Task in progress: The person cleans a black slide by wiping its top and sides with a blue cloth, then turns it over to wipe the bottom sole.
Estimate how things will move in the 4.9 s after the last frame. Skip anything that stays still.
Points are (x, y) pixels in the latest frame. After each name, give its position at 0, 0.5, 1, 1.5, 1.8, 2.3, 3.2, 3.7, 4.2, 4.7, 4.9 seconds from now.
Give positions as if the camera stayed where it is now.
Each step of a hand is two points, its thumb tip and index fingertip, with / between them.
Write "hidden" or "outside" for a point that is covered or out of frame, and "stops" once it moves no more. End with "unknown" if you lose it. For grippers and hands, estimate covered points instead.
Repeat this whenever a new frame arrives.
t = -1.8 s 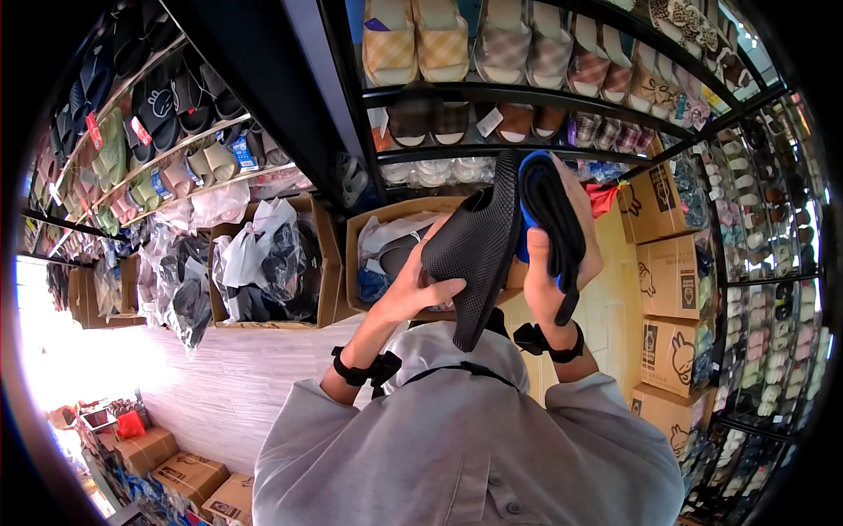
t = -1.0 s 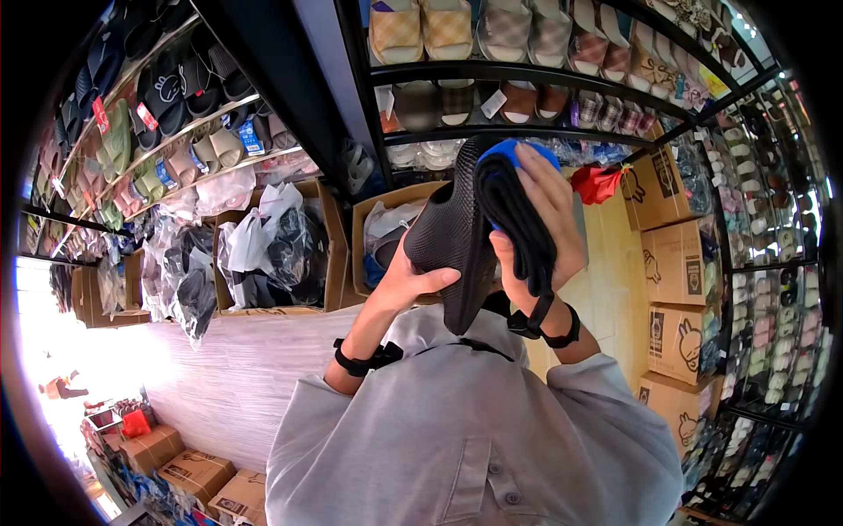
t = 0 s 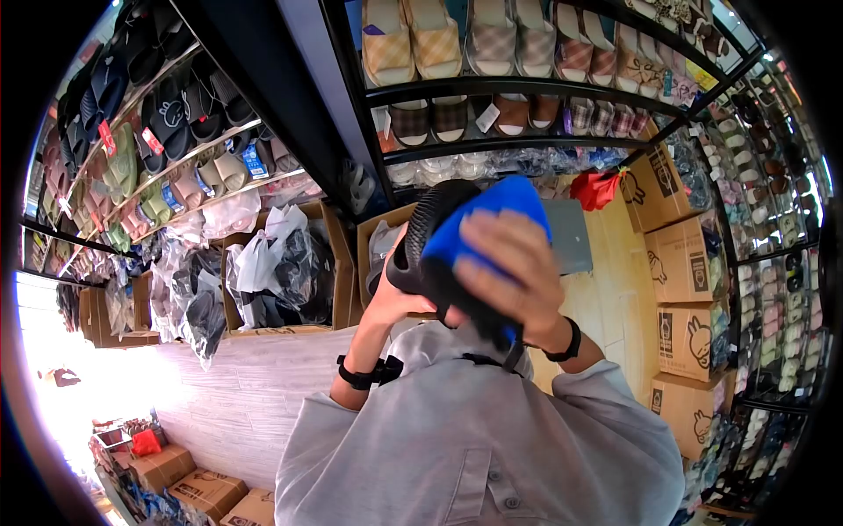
black slide sandal: (432, 247) (431, 240) (420, 247) (433, 251) (438, 247) (436, 261) (442, 276) (448, 280) (446, 253) (442, 260) (448, 273)
folded blue and black cloth: (485, 255) (466, 276) (468, 260) (487, 260) (483, 283) (501, 267) (508, 252) (515, 254) (501, 273) (504, 272) (507, 257)
left hand: (441, 306)/(432, 213) (414, 307)/(431, 225) (427, 291)/(428, 226) (449, 311)/(437, 227) (453, 291)/(445, 223) (456, 312)/(446, 237) (445, 317)/(448, 249) (457, 306)/(460, 244) (458, 295)/(455, 232) (455, 306)/(443, 236) (451, 323)/(453, 243)
right hand: (450, 296)/(449, 260) (433, 321)/(412, 313) (436, 310)/(431, 269) (462, 303)/(462, 269) (464, 320)/(446, 327) (467, 328)/(470, 292) (477, 295)/(486, 242) (483, 295)/(492, 240) (468, 337)/(473, 286) (471, 333)/(476, 280) (474, 287)/(494, 222)

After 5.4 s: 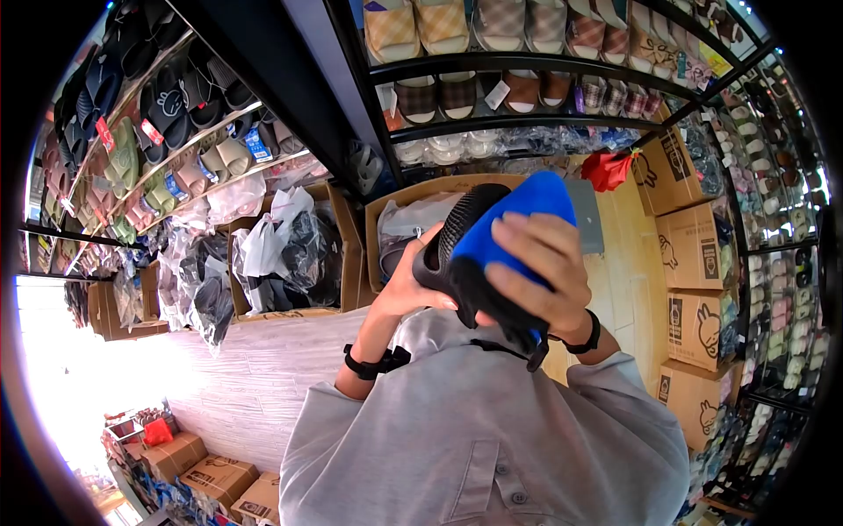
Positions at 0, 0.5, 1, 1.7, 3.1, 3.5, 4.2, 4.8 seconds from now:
black slide sandal: (454, 246) (441, 232) (450, 249) (460, 237) (449, 258) (447, 245) (438, 247) (442, 235)
folded blue and black cloth: (516, 258) (494, 263) (513, 240) (503, 283) (527, 254) (517, 271) (524, 253) (505, 272)
left hand: (450, 292)/(452, 221) (439, 266)/(446, 223) (452, 312)/(452, 218) (456, 302)/(442, 215) (452, 340)/(454, 244) (458, 316)/(450, 230) (446, 323)/(442, 235) (439, 299)/(438, 229)
right hand: (474, 301)/(478, 260) (464, 302)/(450, 285) (484, 282)/(486, 251) (479, 332)/(459, 335) (482, 291)/(497, 257) (484, 309)/(481, 289) (486, 287)/(499, 249) (483, 308)/(466, 303)

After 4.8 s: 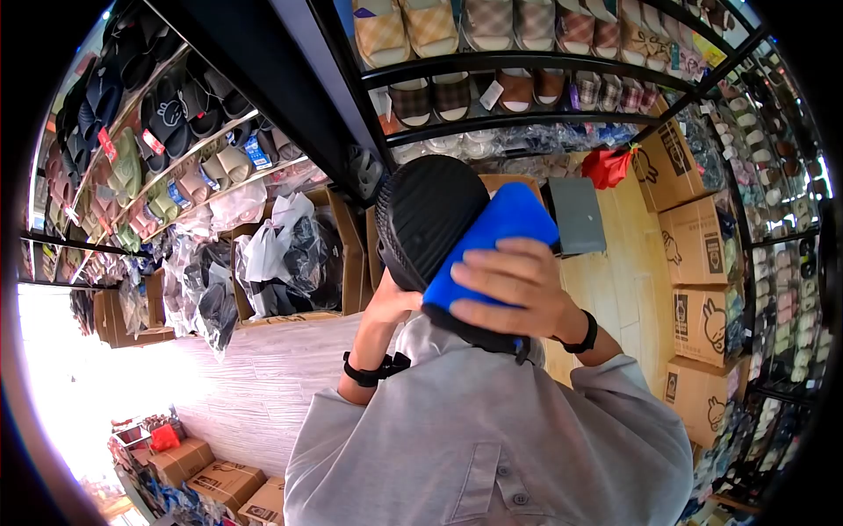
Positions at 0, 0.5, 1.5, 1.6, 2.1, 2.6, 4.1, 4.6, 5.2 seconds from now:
black slide sandal: (433, 234) (429, 246) (432, 224) (430, 223) (411, 234) (408, 236) (433, 216) (434, 221) (436, 238)
folded blue and black cloth: (490, 267) (498, 236) (469, 270) (472, 265) (484, 252) (483, 252) (476, 261) (483, 259) (506, 227)
left hand: (431, 297)/(431, 229) (418, 298)/(432, 231) (425, 265)/(424, 227) (418, 275)/(424, 225) (408, 306)/(416, 225) (404, 306)/(416, 223) (432, 259)/(425, 211) (429, 288)/(423, 213) (423, 303)/(432, 216)
right hand: (470, 304)/(450, 298) (463, 276)/(470, 236) (447, 315)/(418, 309) (451, 312)/(421, 309) (454, 293)/(443, 268) (456, 283)/(445, 258) (448, 299)/(427, 290) (455, 302)/(442, 284) (463, 257)/(480, 205)

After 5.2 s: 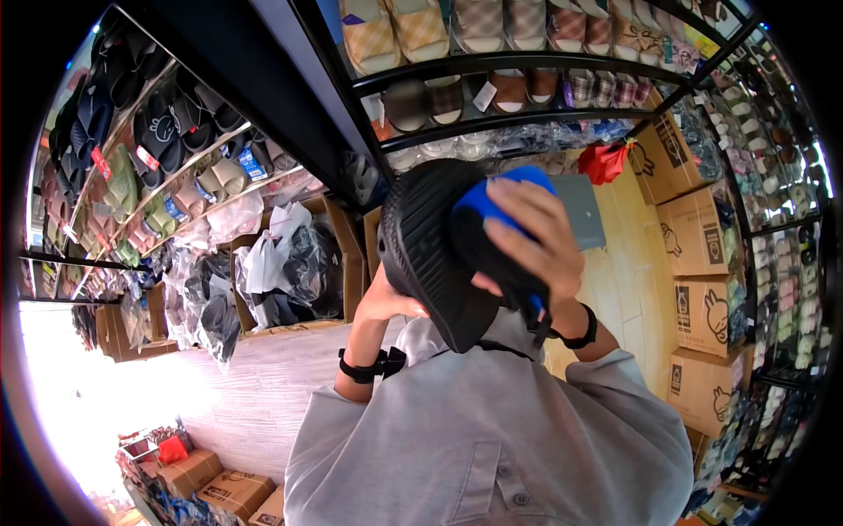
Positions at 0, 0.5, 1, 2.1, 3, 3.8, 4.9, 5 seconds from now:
black slide sandal: (435, 247) (404, 239) (407, 231) (410, 231) (417, 224) (420, 210) (415, 192) (416, 190)
folded blue and black cloth: (504, 239) (485, 241) (483, 249) (469, 278) (484, 274) (488, 283) (497, 241) (490, 260)
left hand: (424, 314)/(430, 224) (374, 293)/(413, 220) (400, 301)/(421, 221) (417, 301)/(425, 239) (417, 280)/(428, 233) (404, 268)/(436, 228) (346, 242)/(420, 186) (354, 242)/(435, 182)
right hand: (462, 271)/(478, 219) (450, 280)/(444, 238) (448, 292)/(438, 261) (450, 327)/(422, 320) (458, 314)/(443, 297) (468, 317)/(443, 313) (459, 260)/(473, 219) (454, 291)/(445, 267)

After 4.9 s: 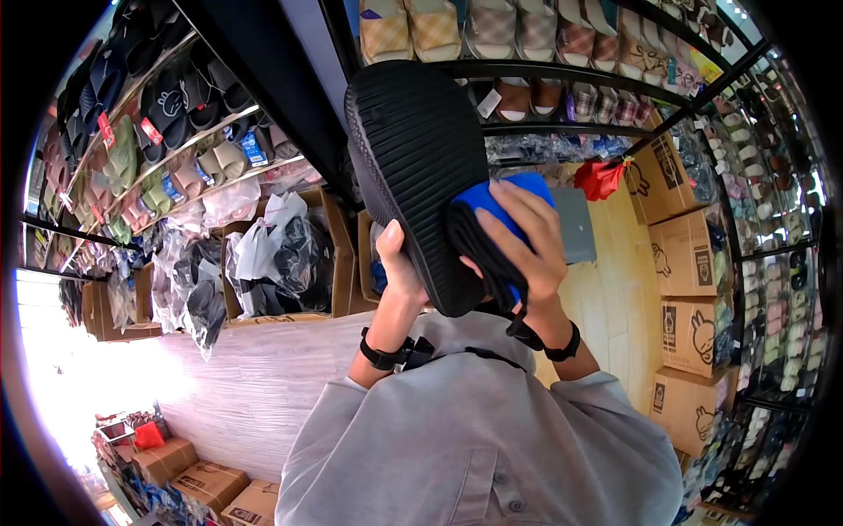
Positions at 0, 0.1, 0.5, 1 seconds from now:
folded blue and black cloth: (498, 230) (490, 248) (489, 242) (476, 262)
left hand: (346, 224)/(425, 175) (356, 223)/(440, 173) (339, 224)/(415, 172) (348, 206)/(448, 161)
right hand: (459, 248)/(477, 206) (452, 279)/(445, 252) (450, 274)/(443, 249) (439, 296)/(421, 278)

